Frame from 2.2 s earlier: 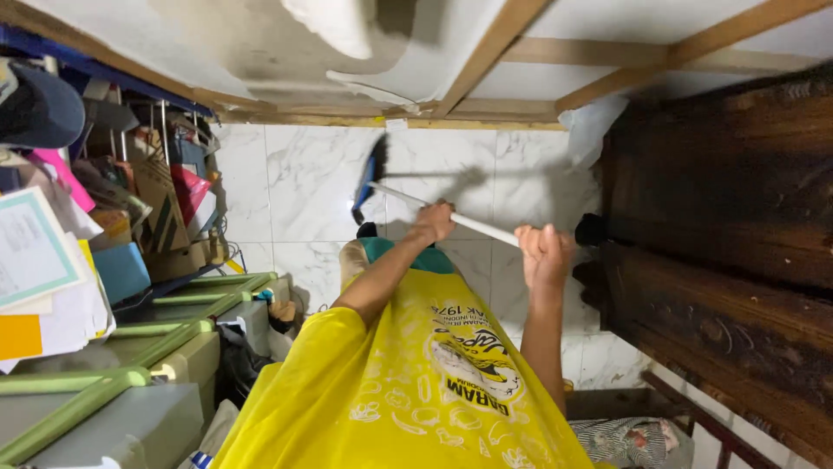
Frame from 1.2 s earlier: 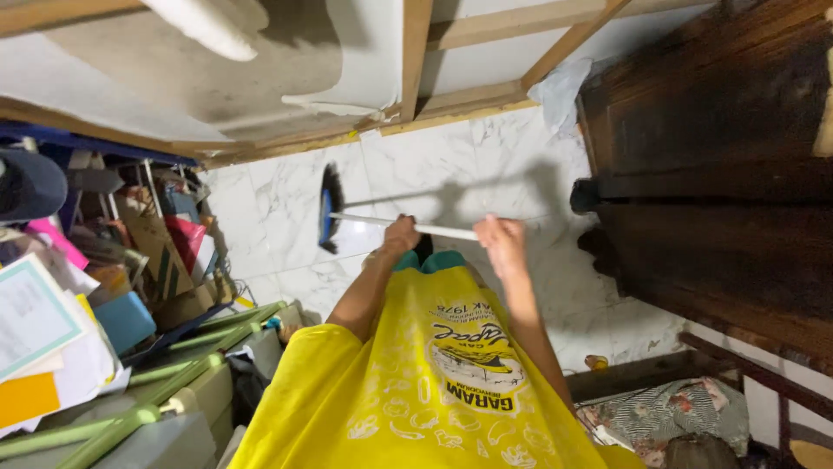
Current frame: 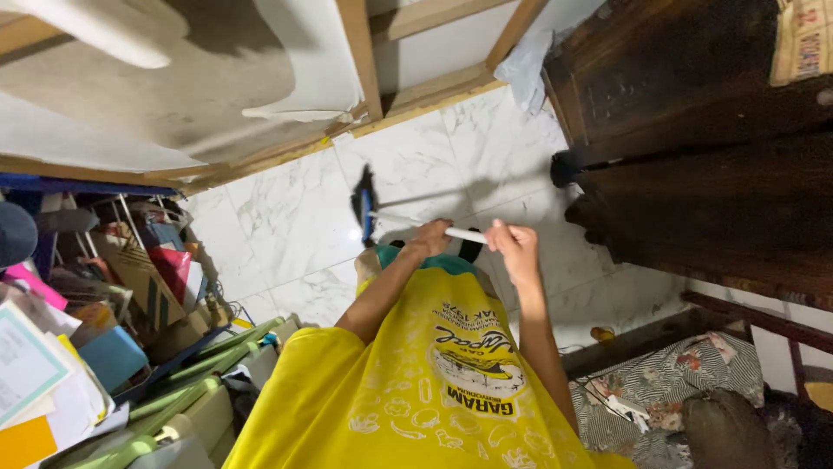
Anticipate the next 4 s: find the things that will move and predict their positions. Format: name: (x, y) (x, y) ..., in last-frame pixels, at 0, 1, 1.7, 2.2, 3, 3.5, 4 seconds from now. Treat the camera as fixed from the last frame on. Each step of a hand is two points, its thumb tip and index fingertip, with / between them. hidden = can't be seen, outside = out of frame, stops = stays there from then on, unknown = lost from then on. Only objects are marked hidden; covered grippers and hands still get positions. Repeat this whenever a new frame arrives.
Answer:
blue broom with black bristles and white handle: (410, 224) (542, 195) (530, 193) (466, 206) (483, 185) (473, 185) (513, 163)
left hand: (451, 237)/(453, 226) (565, 215)/(558, 215) (555, 214)/(550, 211) (498, 224)/(494, 223) (504, 206)/(505, 198) (498, 199)/(492, 198) (547, 184)/(536, 181)
right hand: (497, 224)/(493, 246) (671, 204)/(666, 233) (652, 191)/(651, 220) (573, 200)/(579, 226) (589, 172)/(589, 202) (606, 151)/(604, 181) (666, 124)/(657, 158)

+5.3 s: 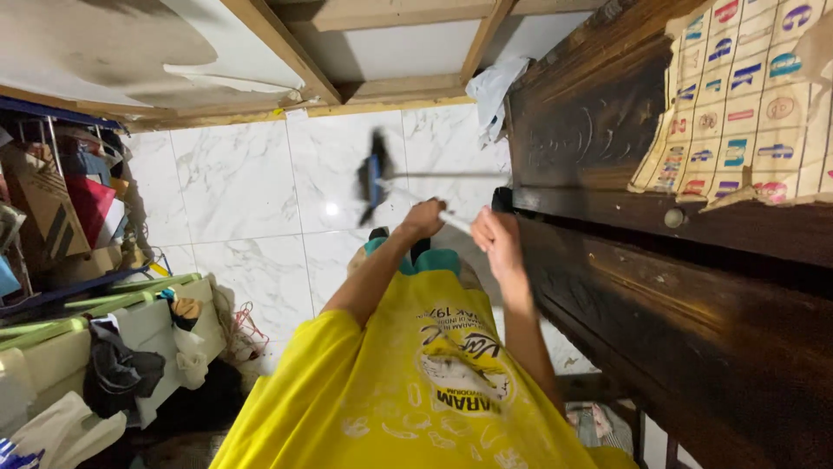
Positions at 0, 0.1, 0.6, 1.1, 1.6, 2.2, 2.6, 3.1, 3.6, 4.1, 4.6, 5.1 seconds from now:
blue broom with black bristles and white handle: (411, 197) (424, 189) (365, 214) (371, 207) (334, 227) (273, 249) (264, 256) (277, 262) (272, 256) (307, 229) (345, 221) (354, 218)
left hand: (447, 217)/(444, 212) (462, 213)/(458, 208) (412, 227)/(408, 224) (431, 222)/(423, 221) (393, 239)/(394, 234) (342, 253)/(340, 247) (339, 257)/(334, 254) (343, 264)/(347, 258) (339, 262)/(330, 257) (369, 240)/(368, 233) (394, 233)/(398, 228) (393, 234)/(392, 228)
right hand: (491, 208)/(492, 238) (512, 205)/(508, 237) (473, 218)/(475, 245) (494, 212)/(485, 238) (408, 227)/(419, 254) (332, 253)/(348, 273) (350, 253)/(355, 280) (341, 275)/(351, 298) (363, 271)/(363, 297) (415, 237)/(414, 264) (443, 225)/(440, 253) (446, 232)/(448, 260)

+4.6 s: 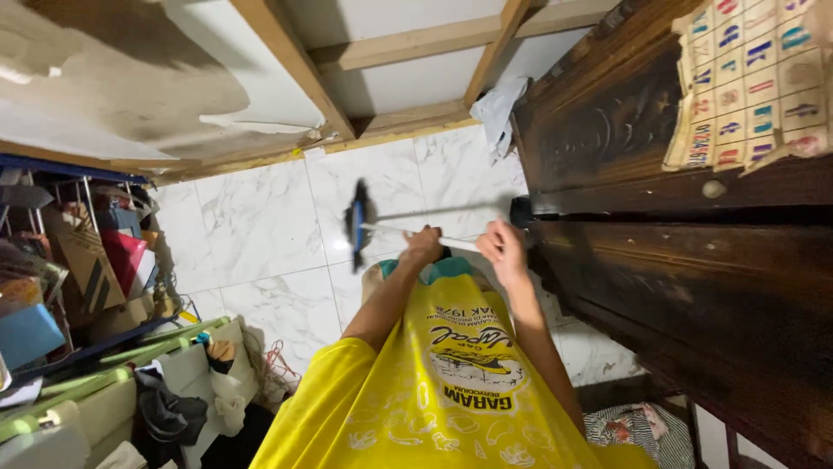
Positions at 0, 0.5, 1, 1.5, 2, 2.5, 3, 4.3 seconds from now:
blue broom with black bristles and white handle: (396, 232) (403, 229) (453, 211) (450, 215) (442, 209) (491, 218) (440, 224) (336, 247)
left hand: (436, 243)/(438, 238) (434, 244)/(432, 239) (484, 224)/(481, 220) (480, 233)/(480, 228) (471, 232)/(468, 229) (524, 237)/(521, 233) (478, 239)/(478, 238) (380, 246)/(379, 242)
right hand: (502, 218)/(501, 245) (502, 227)/(506, 253) (586, 203)/(570, 232) (557, 224)/(551, 250) (550, 229)/(552, 251) (649, 227)/(628, 253) (543, 224)/(547, 248) (396, 229)/(400, 234)

